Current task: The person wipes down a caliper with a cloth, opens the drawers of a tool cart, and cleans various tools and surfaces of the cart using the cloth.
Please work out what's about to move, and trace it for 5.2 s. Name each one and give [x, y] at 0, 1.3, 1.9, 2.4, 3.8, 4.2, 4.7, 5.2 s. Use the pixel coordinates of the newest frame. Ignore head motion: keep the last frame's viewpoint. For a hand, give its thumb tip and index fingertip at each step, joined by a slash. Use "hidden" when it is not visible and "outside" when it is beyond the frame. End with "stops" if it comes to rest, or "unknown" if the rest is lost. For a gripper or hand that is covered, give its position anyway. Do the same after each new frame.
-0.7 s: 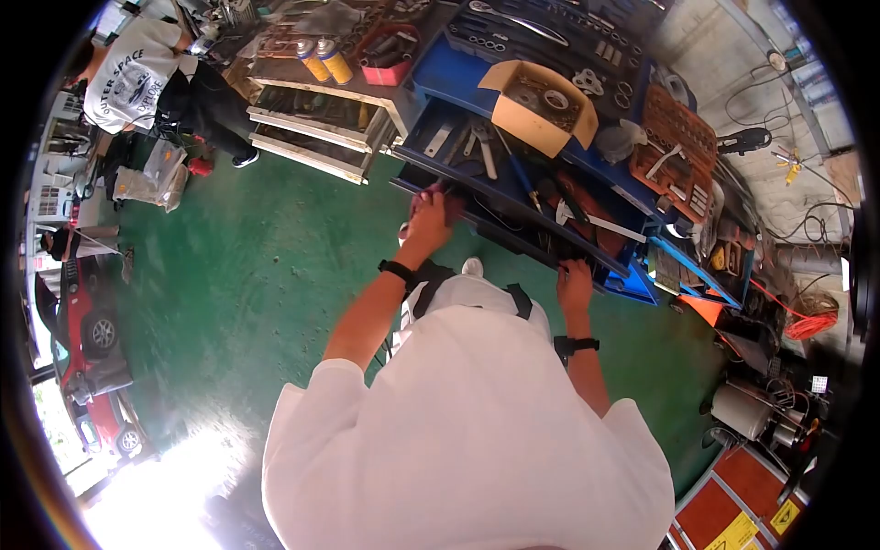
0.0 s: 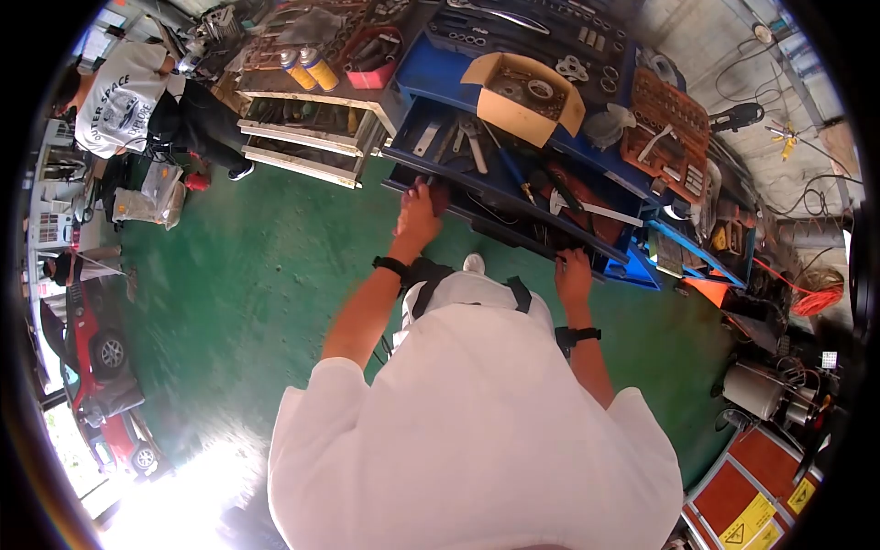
maroon cleaning cloth: [435, 197] [505, 246] [571, 277] [558, 269] [513, 251] [395, 144] [407, 53] [413, 43]
left hand: [433, 215]/[422, 189] [428, 223]/[427, 193] [432, 230]/[424, 194] [428, 234]/[422, 195] [492, 269]/[498, 217] [398, 151]/[376, 128] [418, 60]/[401, 41] [417, 56]/[410, 28]
right hand: [560, 260]/[561, 256] [519, 261]/[505, 233] [580, 289]/[584, 265] [569, 279]/[565, 250] [533, 260]/[523, 225] [501, 197]/[500, 184] [496, 168]/[503, 179] [502, 174]/[508, 184]

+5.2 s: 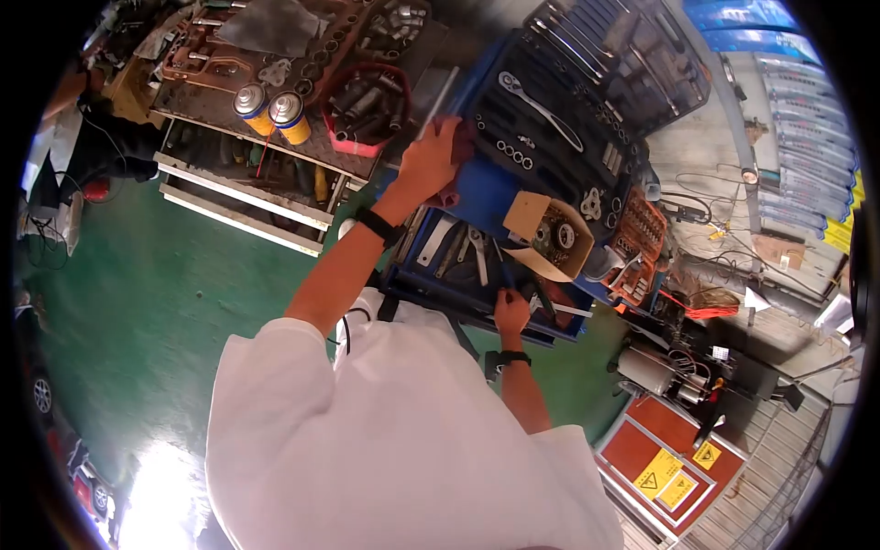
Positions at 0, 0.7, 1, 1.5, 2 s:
maroon cleaning cloth: [455, 144] [449, 150] [450, 144] [444, 168] [459, 152]
left hand: [456, 164]/[456, 119] [458, 150]/[437, 113] [459, 150]/[437, 114] [448, 179]/[439, 138] [464, 154]/[457, 116]

